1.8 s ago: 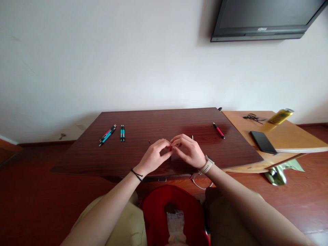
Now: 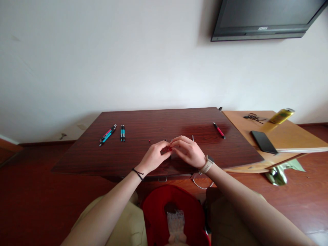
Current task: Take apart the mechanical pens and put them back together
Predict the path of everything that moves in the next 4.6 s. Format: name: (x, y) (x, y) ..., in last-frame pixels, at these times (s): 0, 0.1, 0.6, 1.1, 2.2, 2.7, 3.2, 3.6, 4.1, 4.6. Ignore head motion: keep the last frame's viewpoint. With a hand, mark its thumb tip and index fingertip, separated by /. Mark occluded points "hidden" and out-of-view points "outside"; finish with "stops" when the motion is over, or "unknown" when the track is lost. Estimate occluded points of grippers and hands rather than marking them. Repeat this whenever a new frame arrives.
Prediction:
white ink refill: (193, 138) (193, 138) (193, 138) (193, 138) (191, 138) (192, 135) hidden hidden (177, 141) (183, 138)
right hand: (174, 149)/(171, 149) (175, 148)/(172, 148) (187, 140)/(185, 136) (192, 141)/(192, 136) (193, 138)/(189, 134) (185, 135)/(184, 134) (182, 136)/(183, 136) (179, 138)/(181, 138) (175, 142)/(176, 144) (178, 139)/(179, 140)

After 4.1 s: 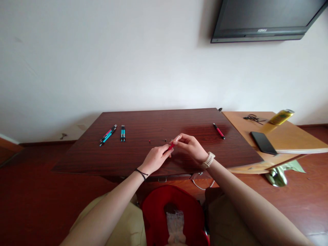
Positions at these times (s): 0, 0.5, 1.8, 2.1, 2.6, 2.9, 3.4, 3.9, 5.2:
red pen barrel: (171, 146) (172, 145) (172, 147) (174, 147) (184, 140) (186, 139) (183, 138) (177, 139) (177, 139)
white ink refill: (175, 142) (180, 139) (174, 140) (174, 139) (191, 133) (191, 134) (191, 135) (187, 134) (188, 134)
small red end cap: (150, 141) (150, 141) (150, 141) (150, 141) (151, 142) (151, 142) (157, 142) (165, 143) (166, 142)
left hand: (173, 150)/(173, 153) (172, 151)/(174, 149) (173, 151)/(173, 151) (168, 149)/(169, 149) (150, 141)/(151, 138) (151, 142)/(152, 141) (158, 142)/(157, 143) (166, 145)/(165, 143) (167, 144)/(166, 143)
right hand: (175, 143)/(175, 144) (178, 139)/(178, 141) (174, 143)/(173, 145) (175, 143)/(174, 145) (189, 134)/(189, 134) (189, 135)/(191, 133) (187, 135)/(189, 134) (184, 135)/(184, 135) (184, 135)/(184, 135)

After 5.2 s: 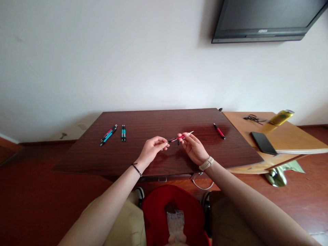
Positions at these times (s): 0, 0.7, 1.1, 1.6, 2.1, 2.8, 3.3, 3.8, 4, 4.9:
white ink refill: (190, 133) (189, 135) (187, 140) (190, 142) (193, 141) (197, 140) stops
left hand: (168, 144)/(167, 143) (168, 143)/(168, 141) (167, 142)/(167, 140) (170, 144)/(170, 143) (170, 143)/(171, 145) (170, 143)/(170, 149) (171, 144)/(170, 148) (171, 143)/(171, 146) (171, 145)/(170, 147) (171, 144)/(170, 149)
right hand: (185, 135)/(185, 135) (184, 136)/(181, 136) (187, 133)/(180, 138) (188, 131)/(185, 142) (190, 130)/(189, 141) stops

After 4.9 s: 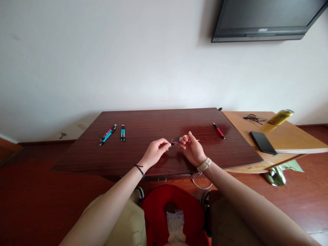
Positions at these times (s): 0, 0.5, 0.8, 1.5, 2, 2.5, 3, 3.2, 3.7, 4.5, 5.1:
red pen barrel: (180, 143) (181, 143) (182, 143) (182, 142) (183, 143) (184, 145) (181, 148) (179, 148) (177, 143) (167, 137) (166, 136)
white ink refill: (198, 140) (199, 140) (200, 141) (201, 140) (203, 141) (205, 141) (201, 143) (196, 140) (189, 135) (170, 126) (168, 126)
left hand: (171, 144)/(169, 149) (171, 144)/(171, 150) (171, 144)/(170, 151) (170, 144)/(169, 150) (171, 143)/(170, 149) (171, 144)/(172, 149) (172, 154)/(173, 155) (173, 154)/(173, 156) (171, 152)/(172, 153) (167, 145)/(167, 147) (167, 145)/(166, 147)
right hand: (188, 130)/(188, 141) (191, 130)/(190, 140) (190, 130)/(189, 141) (189, 130)/(190, 140) (191, 129)/(191, 140) (192, 131)/(192, 142) (189, 135)/(184, 147) (184, 139)/(180, 146) (180, 144)/(178, 138) (176, 144)/(172, 138) (174, 147)/(171, 147)

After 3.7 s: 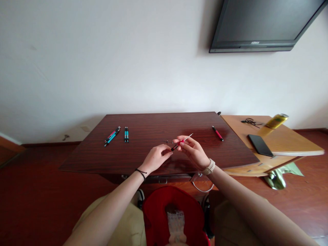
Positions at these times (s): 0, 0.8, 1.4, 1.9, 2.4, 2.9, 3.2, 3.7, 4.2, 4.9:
red pen barrel: (178, 143) (169, 138) (167, 138) (169, 139) (169, 139) (170, 141) (171, 143) stops
white ink refill: (189, 136) (171, 128) (170, 128) (172, 130) (173, 130) (175, 133) (178, 137) (178, 138) stops
left hand: (172, 153)/(173, 153) (169, 146)/(169, 148) (168, 146)/(168, 148) (169, 147)/(168, 149) (169, 147)/(168, 149) (168, 148)/(168, 149) stops
right hand: (181, 144)/(179, 139) (177, 145)/(173, 140) (175, 148)/(172, 148) (175, 150)/(173, 149) (175, 149)/(174, 150) (178, 143)/(177, 144) (183, 137)/(183, 137) (187, 135)/(185, 135) stops

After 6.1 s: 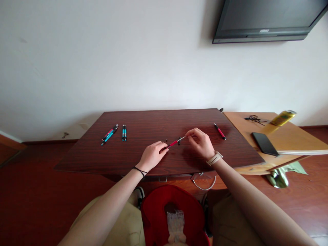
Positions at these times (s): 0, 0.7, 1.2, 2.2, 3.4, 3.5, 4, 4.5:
black pen grip section: (179, 143) (179, 143) (181, 141) (185, 138) (191, 133) (191, 133) (193, 133) (185, 139)
right hand: (189, 137)/(186, 137) (185, 141)/(182, 138) (185, 144)/(178, 140) (184, 140)/(184, 140) (189, 133)/(189, 133) (189, 133)/(188, 133) (190, 133)/(189, 133) (183, 139)/(182, 139)

